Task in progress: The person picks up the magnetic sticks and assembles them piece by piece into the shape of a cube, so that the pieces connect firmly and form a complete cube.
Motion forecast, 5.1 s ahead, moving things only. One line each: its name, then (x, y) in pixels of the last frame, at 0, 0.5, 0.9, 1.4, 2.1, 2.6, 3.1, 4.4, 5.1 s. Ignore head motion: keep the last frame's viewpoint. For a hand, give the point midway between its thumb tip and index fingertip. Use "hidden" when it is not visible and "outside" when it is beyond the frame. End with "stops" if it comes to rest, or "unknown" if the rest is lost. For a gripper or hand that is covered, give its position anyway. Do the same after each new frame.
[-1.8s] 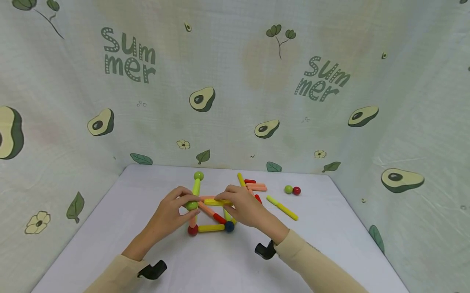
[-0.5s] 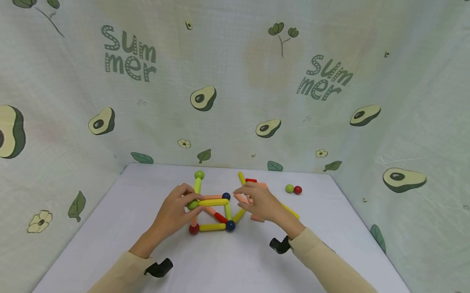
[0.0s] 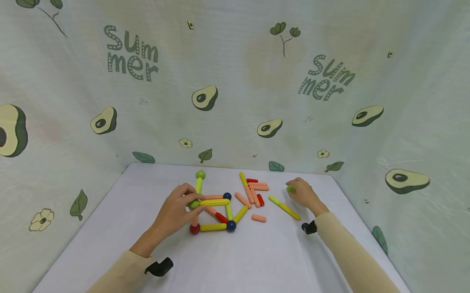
green magnetic ball: (291, 190) (286, 194) (260, 192) (235, 201) stops
long yellow magnetic stick: (290, 212) (290, 212) (290, 212) (290, 212) (290, 212) (288, 210) (286, 209) (272, 209) (239, 214)
left hand: (203, 207) (204, 206) (204, 207) (203, 207) (223, 207) stops
right hand: (290, 191) (287, 195) (261, 194) (234, 205) (233, 205) (247, 203) (284, 207) (270, 209) (238, 213)

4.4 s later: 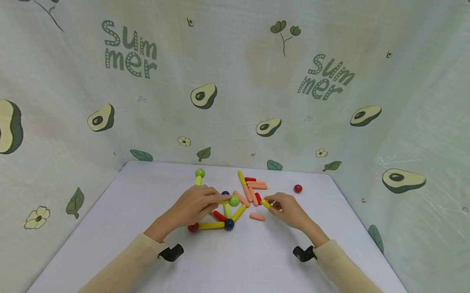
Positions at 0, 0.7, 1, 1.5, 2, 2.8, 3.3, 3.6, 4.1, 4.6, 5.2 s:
long yellow magnetic stick: (271, 208) (238, 213) (234, 214) (230, 214) (233, 210) stops
short peach magnetic stick: (257, 216) hidden hidden hidden hidden (257, 218) (240, 217) (226, 217) (213, 212) (208, 210) (204, 208)
left hand: (224, 205) (223, 205) (223, 205) (220, 205) (204, 205) stops
right hand: (268, 208) (237, 212) (234, 211) (231, 211) (234, 207) (256, 221) (239, 222) (225, 221) (211, 216) (207, 214) (202, 212)

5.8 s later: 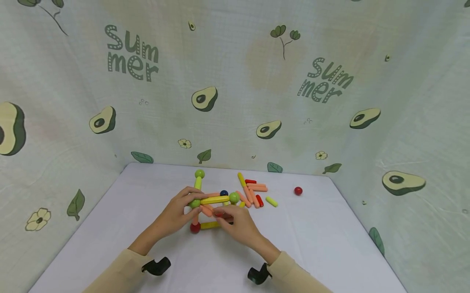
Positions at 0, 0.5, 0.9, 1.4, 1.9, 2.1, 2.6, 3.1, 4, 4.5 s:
long yellow magnetic stick: (242, 205) (242, 205) (239, 211) (239, 220) (244, 221) (250, 222) (235, 224) (220, 219) (234, 228) (235, 230)
right hand: (215, 218) (253, 210) (242, 213) (237, 224) (241, 226) (248, 228) (232, 229) (216, 224) (233, 233) (234, 235)

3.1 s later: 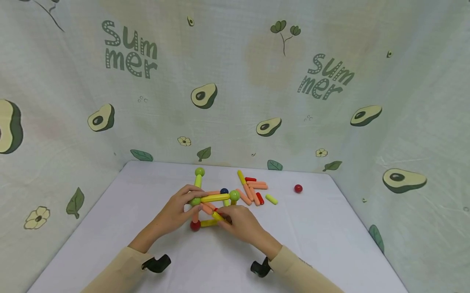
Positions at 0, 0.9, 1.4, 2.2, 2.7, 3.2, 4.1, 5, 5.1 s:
long yellow magnetic stick: (215, 198) (215, 198) (215, 198) (215, 198) (215, 198) (215, 195) (209, 194) (194, 189) (194, 189)
green magnetic ball: (234, 195) (234, 195) (234, 195) (234, 195) (234, 195) (233, 192) (227, 198) (216, 203) (216, 203)
long yellow magnetic stick: (234, 203) (234, 203) (234, 203) (234, 203) (234, 203) (232, 199) (225, 212) (214, 219) (214, 219)
short peach magnetic stick: (207, 209) (207, 209) (207, 209) (207, 209) (206, 206) (206, 205) (200, 200) hidden hidden
long yellow magnetic stick: (219, 217) (234, 227) (235, 229) (221, 217) (220, 214) (219, 211) (213, 212) (203, 214) (204, 214)
left hand: (206, 204) (205, 203) (206, 203) (207, 204) (206, 204) (206, 203) (196, 197) (217, 208) (218, 209)
right hand: (216, 222) (233, 231) (234, 233) (220, 222) (219, 218) (219, 215) (225, 219) (232, 207) (232, 208)

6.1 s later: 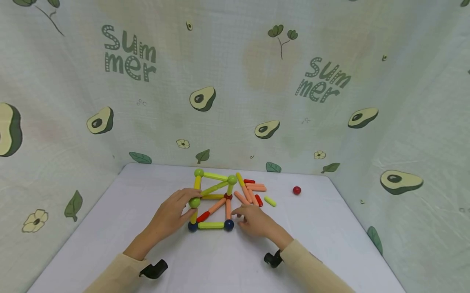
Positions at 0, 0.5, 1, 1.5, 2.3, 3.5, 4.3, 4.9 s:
long peach magnetic stick: (253, 198) (251, 194) (256, 203) (247, 205) (211, 201) stops
red magnetic ball: (297, 190) (297, 190) (297, 190) (297, 190) (297, 190) hidden (291, 193) (250, 196)
right hand: (236, 221) (254, 206) (261, 211) (252, 210) (215, 205) (285, 191) (290, 195) (249, 200)

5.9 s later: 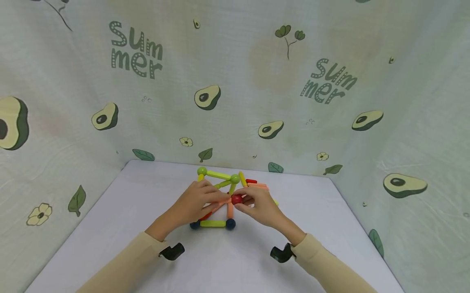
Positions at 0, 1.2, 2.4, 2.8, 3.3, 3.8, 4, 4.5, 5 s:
long peach magnetic stick: hidden (243, 196) (242, 211) (238, 211) (233, 213) (236, 208) stops
left hand: (225, 205) (227, 204) (226, 204) (226, 204) (226, 204) (217, 200) (212, 202) stops
right hand: (235, 204) (243, 201) (244, 218) (238, 218) (232, 216) (234, 215) (235, 213) (262, 201) (274, 203)

